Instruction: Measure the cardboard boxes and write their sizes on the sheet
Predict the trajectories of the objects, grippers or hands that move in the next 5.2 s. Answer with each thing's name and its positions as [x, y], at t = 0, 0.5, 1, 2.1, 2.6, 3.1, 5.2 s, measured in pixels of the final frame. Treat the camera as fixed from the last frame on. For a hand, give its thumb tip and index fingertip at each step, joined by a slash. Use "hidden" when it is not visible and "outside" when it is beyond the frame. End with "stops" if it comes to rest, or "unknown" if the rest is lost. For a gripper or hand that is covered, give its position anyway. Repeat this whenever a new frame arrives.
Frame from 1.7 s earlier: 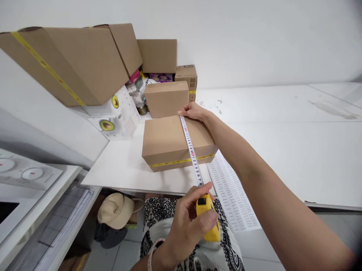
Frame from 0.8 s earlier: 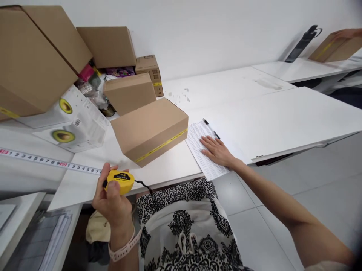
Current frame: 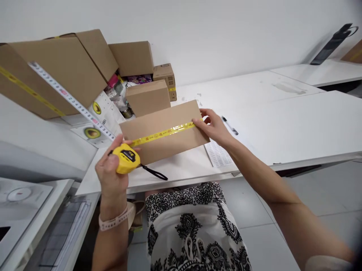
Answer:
yellow tape measure: [126, 158] [176, 236] [206, 247] [185, 186] [183, 186] [180, 188] [215, 215]
long cardboard box with yellow tape: [164, 133] [161, 159] [148, 160] stops
left hand: [125, 155]/[127, 141] [170, 237]/[181, 191] [214, 268]/[205, 207] [203, 192]/[190, 173] [202, 191]/[158, 156] [200, 194]/[147, 159] [240, 244]/[206, 176]
right hand: [193, 122]/[193, 116] [185, 119]/[182, 111] [156, 120]/[153, 122] [172, 172]/[171, 173] [171, 177]/[172, 167] [162, 165]/[161, 150] [167, 99]/[174, 101]

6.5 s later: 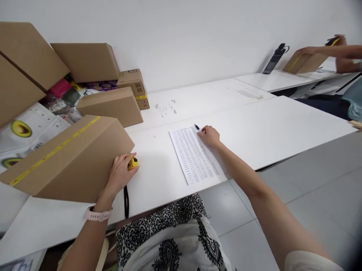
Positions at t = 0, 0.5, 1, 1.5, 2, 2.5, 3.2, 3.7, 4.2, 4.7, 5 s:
yellow tape measure: [132, 163] [148, 152] [144, 151] stops
long cardboard box with yellow tape: [71, 160] [83, 158] stops
black and white pen: [200, 130] [183, 140] [196, 128] [190, 131] stops
printed paper sheet: [196, 154] [181, 172] stops
left hand: [137, 166]/[137, 155] [151, 155]/[152, 147] [186, 155]/[178, 140] [186, 156]/[181, 143] stops
right hand: [199, 133]/[202, 132] [186, 143]/[186, 144] [196, 127]/[194, 124] [182, 128]/[183, 131] [183, 135]/[188, 136] stops

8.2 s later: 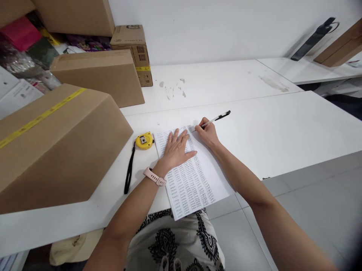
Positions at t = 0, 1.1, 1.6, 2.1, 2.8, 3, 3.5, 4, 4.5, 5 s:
yellow tape measure: [144, 141] [143, 144] [51, 245] [35, 234] outside outside [14, 177] outside outside outside
long cardboard box with yellow tape: [62, 148] [62, 148] [62, 148] [55, 152] [49, 163] [49, 174] [75, 175] stops
black and white pen: [213, 120] [174, 135] stops
left hand: [196, 151]/[189, 135] [149, 149]/[144, 138] [40, 245]/[6, 232] [18, 236]/[23, 207] outside outside outside/[4, 123] outside outside outside
right hand: [197, 128]/[201, 129] [200, 128]/[196, 126] [169, 122]/[169, 121] [99, 125]/[111, 124] [106, 136]/[129, 142] [100, 135]/[123, 146] [24, 137]/[34, 159] [51, 110]/[94, 111] [107, 128]/[120, 130] [101, 132]/[122, 133]

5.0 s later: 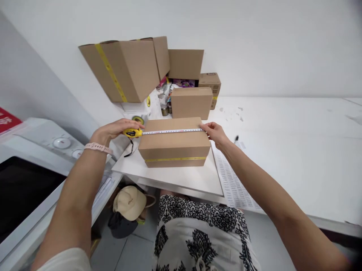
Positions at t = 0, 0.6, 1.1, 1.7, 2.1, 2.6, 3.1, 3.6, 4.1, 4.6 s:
yellow tape measure: [132, 132] [132, 134] [132, 134] [137, 153] [196, 175] [192, 183] [185, 196] [192, 200] [192, 197] [151, 175]
left hand: [141, 128]/[143, 129] [140, 129]/[143, 129] [141, 130]/[142, 130] [149, 148]/[152, 146] [205, 181]/[200, 160] [201, 182]/[196, 164] [191, 192]/[189, 172] [204, 196]/[198, 176] [199, 200]/[197, 175] [156, 178]/[151, 162]
right hand: [197, 125]/[205, 129] [197, 126]/[205, 130] [198, 126]/[204, 127] [200, 103]/[209, 110] [172, 110]/[180, 116] [174, 117]/[181, 120] [174, 117]/[182, 119] [175, 117]/[181, 119] [174, 110]/[181, 116] [213, 130]/[205, 137]

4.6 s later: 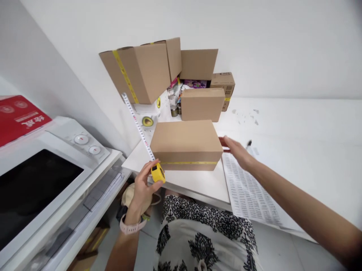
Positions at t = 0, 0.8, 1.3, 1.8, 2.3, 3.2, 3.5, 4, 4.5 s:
yellow tape measure: [158, 174] [193, 240] [213, 255] [206, 259] [212, 245] [226, 265] [226, 265] [237, 264] [226, 196]
long cardboard box with yellow tape: [186, 145] [195, 161] [189, 155] stops
left hand: [163, 178]/[158, 162] outside/[200, 197] outside/[222, 218] outside/[216, 233] outside/[219, 215] outside/[232, 242] outside/[233, 241] outside/[232, 228] [229, 211]/[223, 176]
right hand: [223, 134]/[214, 140] [225, 140]/[222, 133] [212, 121]/[203, 120] [195, 125]/[192, 130] [194, 124]/[194, 126] [195, 127]/[195, 129] [195, 127]/[195, 129] [236, 116]/[236, 121] [264, 163]/[260, 166]

